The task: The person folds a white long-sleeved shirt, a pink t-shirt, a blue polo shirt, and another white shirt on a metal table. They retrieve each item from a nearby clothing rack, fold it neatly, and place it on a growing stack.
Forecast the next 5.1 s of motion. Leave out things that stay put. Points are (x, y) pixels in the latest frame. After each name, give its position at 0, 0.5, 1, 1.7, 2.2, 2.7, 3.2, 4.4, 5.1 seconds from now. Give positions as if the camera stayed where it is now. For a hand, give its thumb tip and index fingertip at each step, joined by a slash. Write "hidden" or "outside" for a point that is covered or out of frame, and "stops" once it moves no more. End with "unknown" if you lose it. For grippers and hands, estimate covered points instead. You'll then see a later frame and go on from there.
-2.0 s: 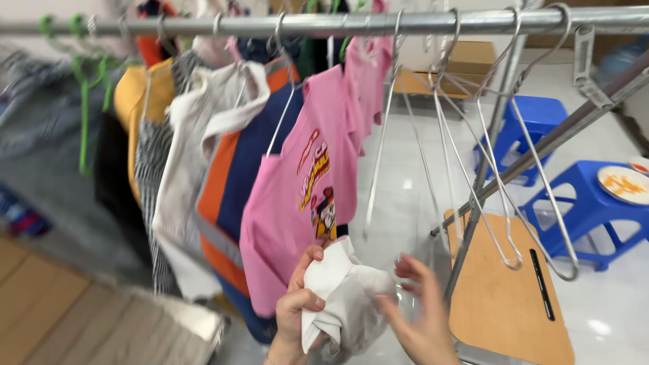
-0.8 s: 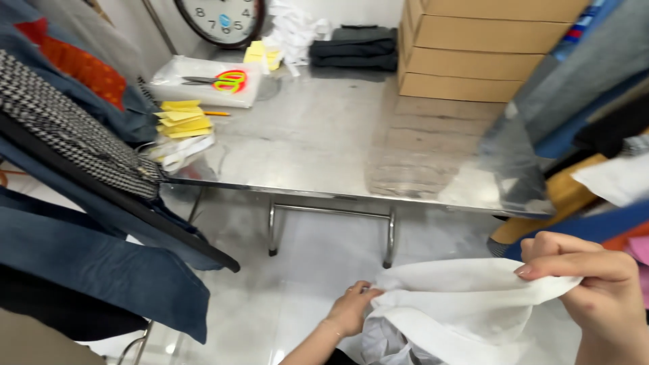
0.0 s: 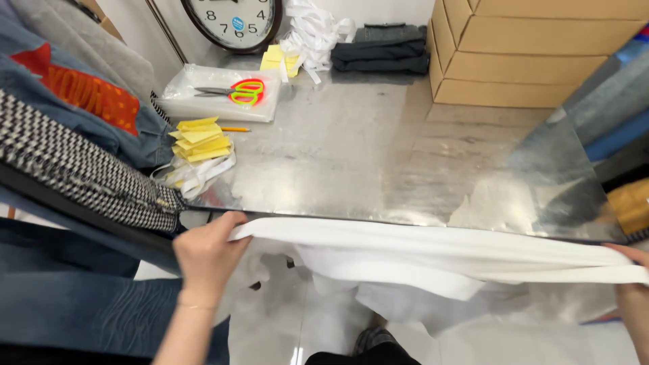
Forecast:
white long-sleeved shirt: (426, 279) (414, 142) (403, 156) (397, 146) (400, 145) (394, 172) (390, 175) (394, 181) (394, 186)
left hand: (251, 221)/(242, 221) (269, 67)/(264, 64) (310, 105)/(306, 107) (362, 104)/(364, 115) (364, 128)/(360, 122) (281, 209)/(260, 199) (265, 161)/(249, 152) (287, 210)/(280, 209) (297, 149)/(282, 150)

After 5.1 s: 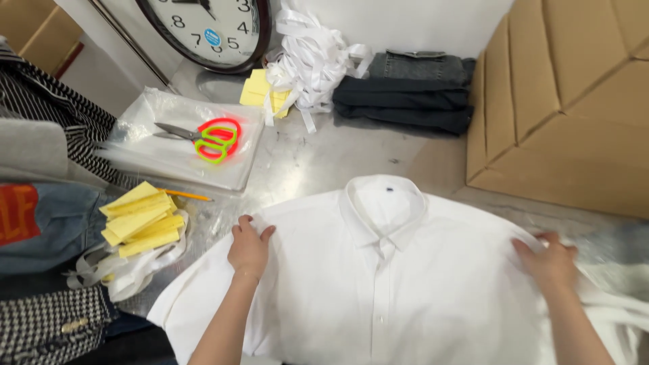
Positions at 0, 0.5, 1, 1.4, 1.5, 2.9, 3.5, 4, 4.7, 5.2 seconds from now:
white long-sleeved shirt: (390, 289) (405, 263) (387, 273) (397, 273) (399, 270) (418, 298) (416, 295) (418, 300) (413, 289) (417, 284)
left hand: (270, 224)/(252, 220) (289, 162)/(280, 155) (310, 245)/(308, 222) (183, 344)/(165, 315) (206, 324)/(168, 310) (313, 266)/(309, 239) (314, 271)/(310, 241) (318, 271)/(315, 241) (321, 217)/(315, 192) (319, 205)/(311, 181)
right hand: (514, 240)/(535, 237) (559, 216)/(569, 219) (445, 275)/(459, 252) (446, 272)/(461, 251) (445, 270)/(461, 251) outside/(338, 339) outside outside outside outside

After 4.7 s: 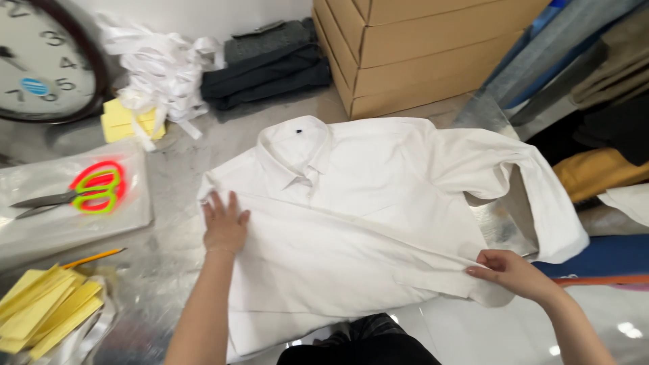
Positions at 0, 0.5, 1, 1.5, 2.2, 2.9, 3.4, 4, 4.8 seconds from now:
white long-sleeved shirt: (350, 228) (353, 223) (345, 223) (328, 221) (331, 226) (334, 234) (320, 208) (336, 226) (334, 240)
left hand: (248, 213)/(233, 194) (240, 202)/(223, 185) (252, 203)/(239, 181) (230, 234)/(255, 211) (273, 314)/(266, 317) (249, 308)/(246, 312) (214, 195)/(207, 201) (191, 263)/(210, 250) (201, 242)/(216, 223)
right hand: (466, 272)/(487, 278) (540, 177)/(528, 191) (490, 168)/(508, 150) (375, 249)/(366, 235) (410, 214)/(403, 191) (410, 209)/(405, 188) (400, 136)/(403, 133) (457, 189)/(440, 178) (420, 162)/(410, 162)

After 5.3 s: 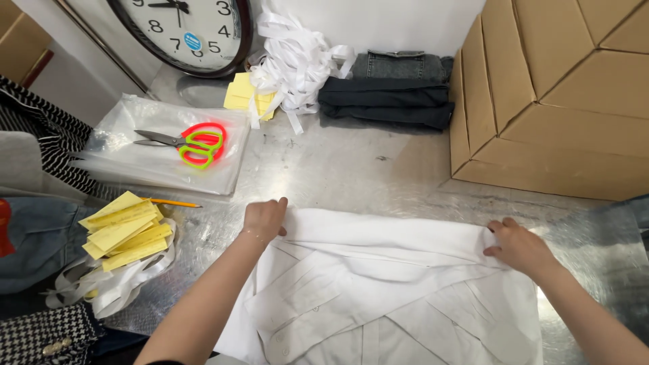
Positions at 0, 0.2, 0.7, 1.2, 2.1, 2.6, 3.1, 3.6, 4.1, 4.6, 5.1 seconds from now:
white long-sleeved shirt: (385, 289) (382, 281) (377, 290) (378, 289) (376, 304) (379, 324) (374, 314) (379, 319) (372, 317) (371, 328) (371, 300)
left hand: (284, 230)/(278, 211) (266, 211)/(275, 210) (267, 250)/(266, 243) (273, 225)/(285, 218) (265, 256)/(268, 245) (269, 290)/(269, 249) (264, 275)/(261, 262) (279, 282)/(277, 255) (273, 302)/(270, 281) (281, 329)/(282, 289) (262, 309)/(273, 296)
right hand: (485, 250)/(489, 230) (498, 235)/(495, 227) (487, 272)/(493, 261) (489, 251)/(479, 231) (493, 270)/(485, 259) (488, 296)/(489, 260) (497, 281)/(491, 259) (493, 300)/(481, 263) (494, 301)/(499, 293) (469, 333)/(462, 295) (456, 327)/(471, 310)

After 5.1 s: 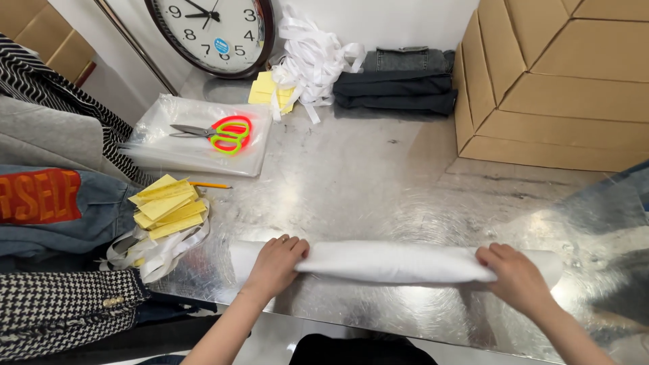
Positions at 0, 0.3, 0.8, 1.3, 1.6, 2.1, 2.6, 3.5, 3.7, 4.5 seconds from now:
white long-sleeved shirt: (390, 263) (399, 266) (358, 222) (311, 208) (327, 195) (348, 178) (340, 167) (388, 134) (401, 101) (397, 109)
left hand: (291, 271)/(302, 258) (304, 285)/(296, 241) (264, 288)/(245, 271) (216, 271)/(202, 262) (291, 177)/(295, 182) (367, 134)/(352, 136) (351, 241)/(332, 189) (356, 154)/(323, 139) (364, 118)/(341, 102) (369, 180)/(357, 165)
right hand: (471, 288)/(484, 271) (447, 284)/(450, 257) (364, 225)/(353, 199) (310, 218)/(303, 209) (322, 225)/(317, 234) (365, 191)/(344, 213) (357, 160)/(371, 145) (405, 164)/(418, 133) (427, 124)/(427, 104) (484, 212)/(477, 202)

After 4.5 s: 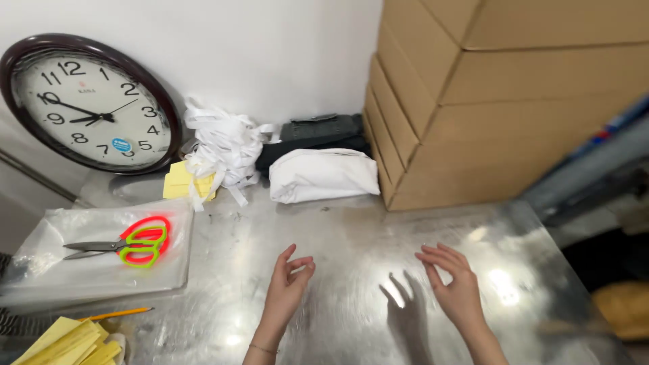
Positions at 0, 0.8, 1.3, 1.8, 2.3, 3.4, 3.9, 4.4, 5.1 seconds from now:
left hand: (310, 265)/(296, 247) outside/(533, 349) outside unknown
right hand: (425, 266)/(416, 258) outside unknown

